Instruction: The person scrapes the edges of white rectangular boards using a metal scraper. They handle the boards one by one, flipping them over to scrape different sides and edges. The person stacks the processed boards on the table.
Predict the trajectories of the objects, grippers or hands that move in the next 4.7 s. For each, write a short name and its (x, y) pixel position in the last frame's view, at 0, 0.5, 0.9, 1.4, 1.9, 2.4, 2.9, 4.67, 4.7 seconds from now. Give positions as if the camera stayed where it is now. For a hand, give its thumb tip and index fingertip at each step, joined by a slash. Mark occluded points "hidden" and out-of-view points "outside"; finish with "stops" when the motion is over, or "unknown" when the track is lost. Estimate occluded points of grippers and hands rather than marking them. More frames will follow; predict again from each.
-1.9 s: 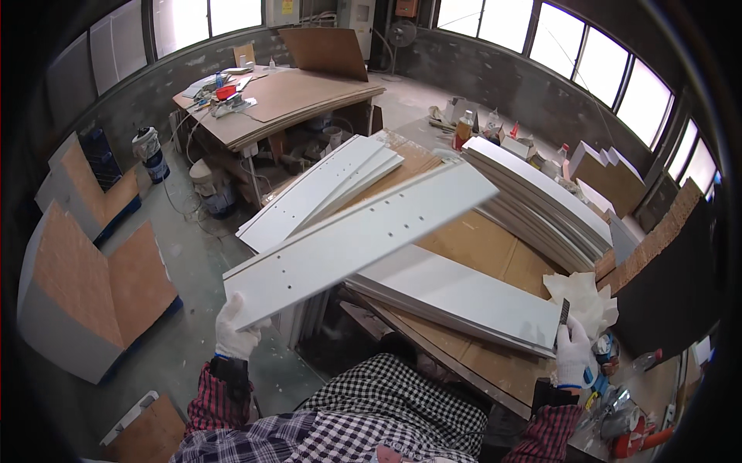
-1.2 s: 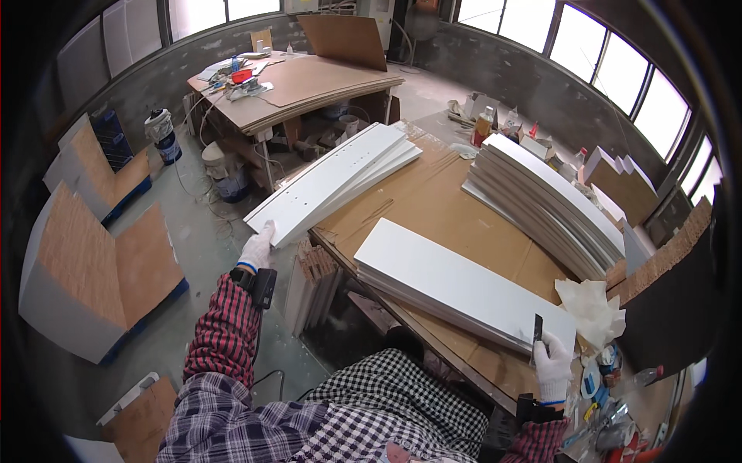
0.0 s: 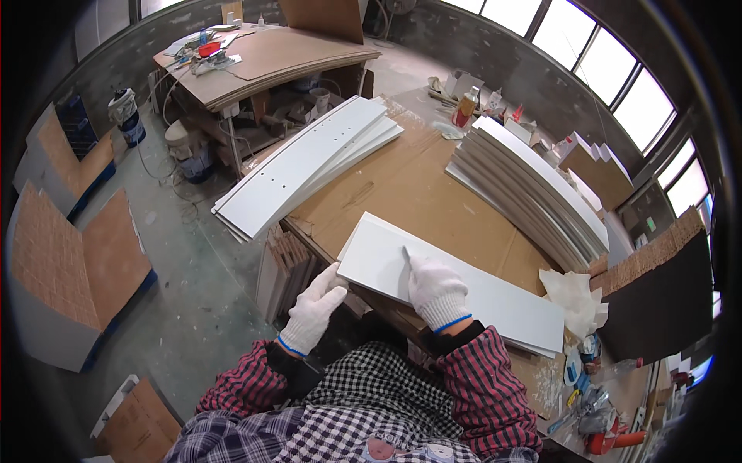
white board with drilled holes: (452, 281) (444, 286) (474, 288) (462, 313) (460, 311) (480, 310) (455, 317) (424, 322) (422, 322)
flat metal scraper blade: (407, 257) (415, 263) (421, 269) (565, 321) (525, 354) (447, 402) (552, 290) hidden hidden
left hand: (340, 289)/(337, 265) (327, 293)/(334, 277) (333, 256)/(343, 270) (283, 279)/(306, 292) (297, 276)/(277, 239) (307, 284)/(316, 277) (292, 301)/(312, 302) (302, 307)/(335, 311) (309, 311)/(335, 312)
right hand: (423, 271)/(424, 268) (350, 295)/(342, 280) (418, 284)/(417, 278) (559, 328)/(561, 327) (454, 385)/(444, 370) (446, 408)/(436, 399) (549, 297)/(550, 294) (389, 394)/(376, 382) (399, 394)/(388, 382)

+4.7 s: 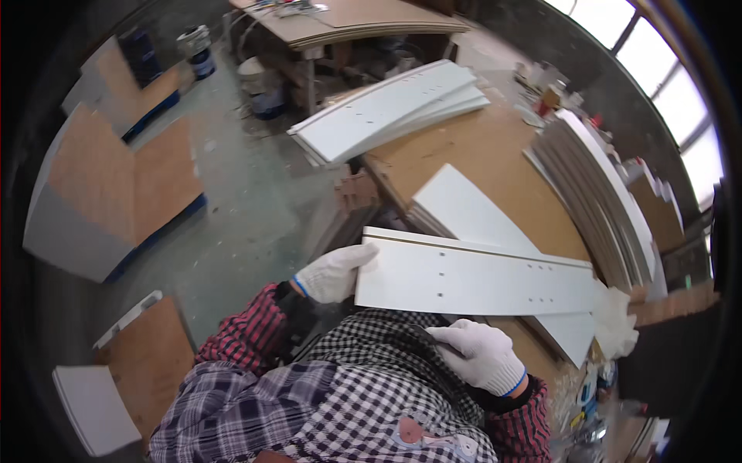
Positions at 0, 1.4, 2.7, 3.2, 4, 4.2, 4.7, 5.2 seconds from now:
white board with drilled holes: (485, 280) (498, 275) (497, 276) (498, 276) (495, 275) (501, 274) (500, 271) (469, 241)
small shiny metal piece: hidden hidden (450, 388) (453, 385) (457, 389) (453, 397) (480, 396) (484, 380)
left hand: (373, 245)/(395, 254) (420, 316)/(427, 308) (426, 312)/(432, 307) (426, 311)/(434, 306) (425, 312)/(432, 306) (431, 313)/(437, 308) (420, 304)/(429, 301) (365, 285)/(381, 275)
right hand: (440, 352)/(432, 337) (571, 380)/(568, 378) (458, 397)/(461, 390) (458, 396)/(465, 387) (459, 397)/(466, 376) (452, 400)/(450, 370) (469, 396)/(470, 387) (471, 383)/(478, 380)

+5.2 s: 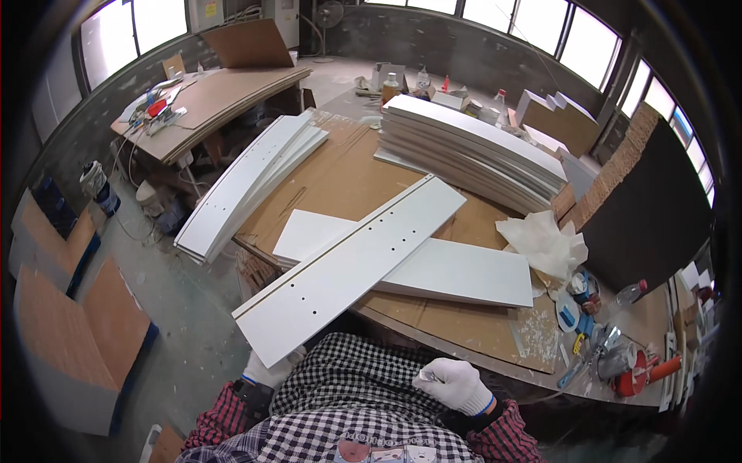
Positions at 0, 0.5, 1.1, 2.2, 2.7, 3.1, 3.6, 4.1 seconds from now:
white board with drilled holes: (354, 264) (357, 248) (375, 278) (386, 269) stops
small shiny metal piece: (427, 375) (466, 369) (508, 359) (439, 375) (429, 378) (427, 375) (437, 377) (428, 375)
left hand: (282, 342)/(295, 328) (296, 298)/(306, 286) (270, 222)/(281, 219) (369, 332)/(374, 326) stops
right hand: (413, 384)/(422, 377) (441, 370)/(436, 356) (497, 360)/(482, 353) (445, 388)/(448, 365) (441, 392)/(436, 370) (441, 391)/(436, 369) (448, 387)/(450, 365) (443, 382)/(436, 371)

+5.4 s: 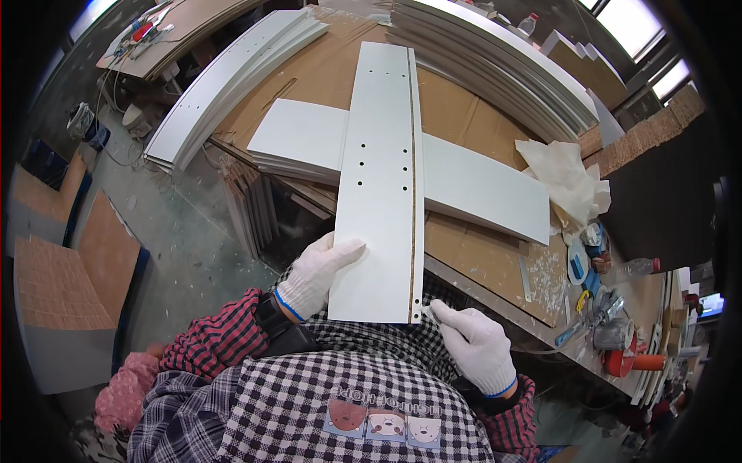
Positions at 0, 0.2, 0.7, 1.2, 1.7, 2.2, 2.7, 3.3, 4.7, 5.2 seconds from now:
white board with drilled holes: (383, 169) (382, 169) (382, 169) (382, 169) (382, 169) (381, 168) (387, 177) (360, 157) stops
small shiny metal piece: (428, 311) (443, 306) (427, 313) (424, 317) (425, 317) (425, 305) (427, 305) (428, 304) hidden hidden
left hand: (360, 242)/(365, 237) (360, 241)/(365, 238) (360, 240)/(366, 238) (360, 242)/(367, 237) (361, 243)/(366, 238) (360, 243)/(367, 237) (367, 241)/(375, 236) (336, 223)/(343, 221) stops
right hand: (447, 325)/(440, 305) (454, 323)/(451, 300) (448, 327)/(440, 307) (445, 328)/(437, 310) (444, 332)/(437, 314) (444, 325)/(437, 305) (426, 296)/(448, 256) (433, 321)/(439, 289) (415, 283)/(429, 258) (437, 306)/(455, 273)

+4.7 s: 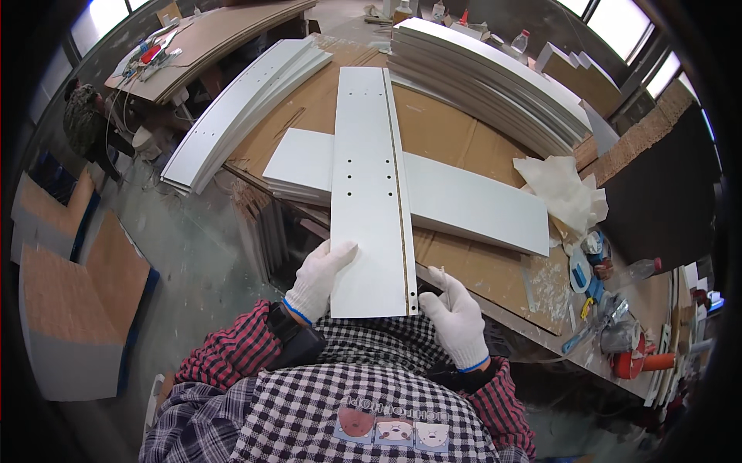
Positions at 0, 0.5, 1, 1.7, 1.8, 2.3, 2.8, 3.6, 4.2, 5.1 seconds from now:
white board with drilled holes: (369, 182) (372, 183) (350, 192) (397, 178) (402, 178) (339, 197) (224, 131) (224, 121) (230, 110) (233, 104)
plain white board: (425, 193) (425, 193) (425, 193) (425, 193) (425, 193) (425, 193) (425, 193) (425, 193) (425, 193) (474, 180)
left hand: (350, 244)/(356, 243) (352, 247)/(359, 243) (313, 249)/(326, 247) (394, 220)/(401, 217) (403, 226)/(409, 222) (303, 223)/(324, 227) (201, 148)/(214, 140) (227, 120)/(243, 117) (165, 182)/(177, 174) (255, 183)/(250, 170)
right hand: (423, 298)/(436, 275) (445, 320)/(461, 289) (545, 286)/(554, 272) (479, 323)/(468, 318) (463, 319)/(443, 311) (522, 287)/(493, 266) (488, 275)/(468, 266) (470, 290)/(457, 283) (434, 299)/(422, 287) (531, 301)/(535, 293)

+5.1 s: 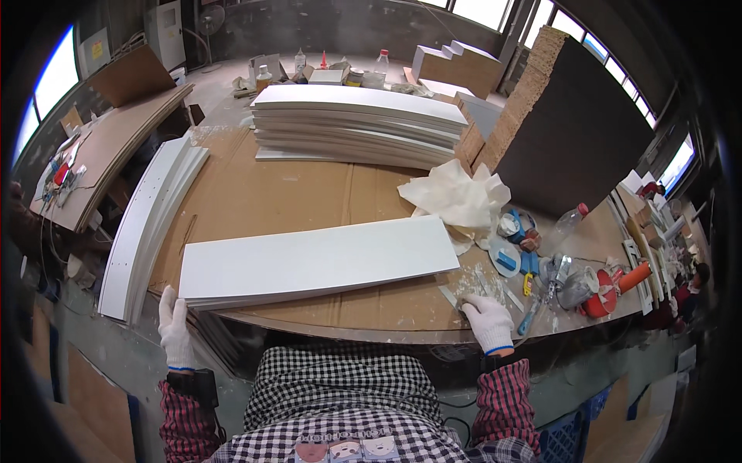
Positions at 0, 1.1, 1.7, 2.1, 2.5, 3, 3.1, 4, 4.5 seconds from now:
plain white board: (325, 259) (312, 259) (302, 257) (294, 258) (286, 259) (256, 277) (255, 272) (261, 278) (262, 281)
flat metal scraper blade: (450, 296) (445, 254) (404, 254) (445, 224) (317, 240) (332, 241) (247, 279) (212, 306) (351, 265)
left hand: (178, 300)/(171, 288) (193, 298)/(185, 288) (195, 300)/(186, 289) unknown
right hand: (464, 308)/(467, 299) (459, 272)/(459, 268) (419, 274)/(415, 263) (449, 235)/(452, 231) (339, 262)/(339, 259) (345, 245)/(348, 240) (277, 290)/(272, 282) (255, 311)/(238, 301) (378, 275)/(376, 267)

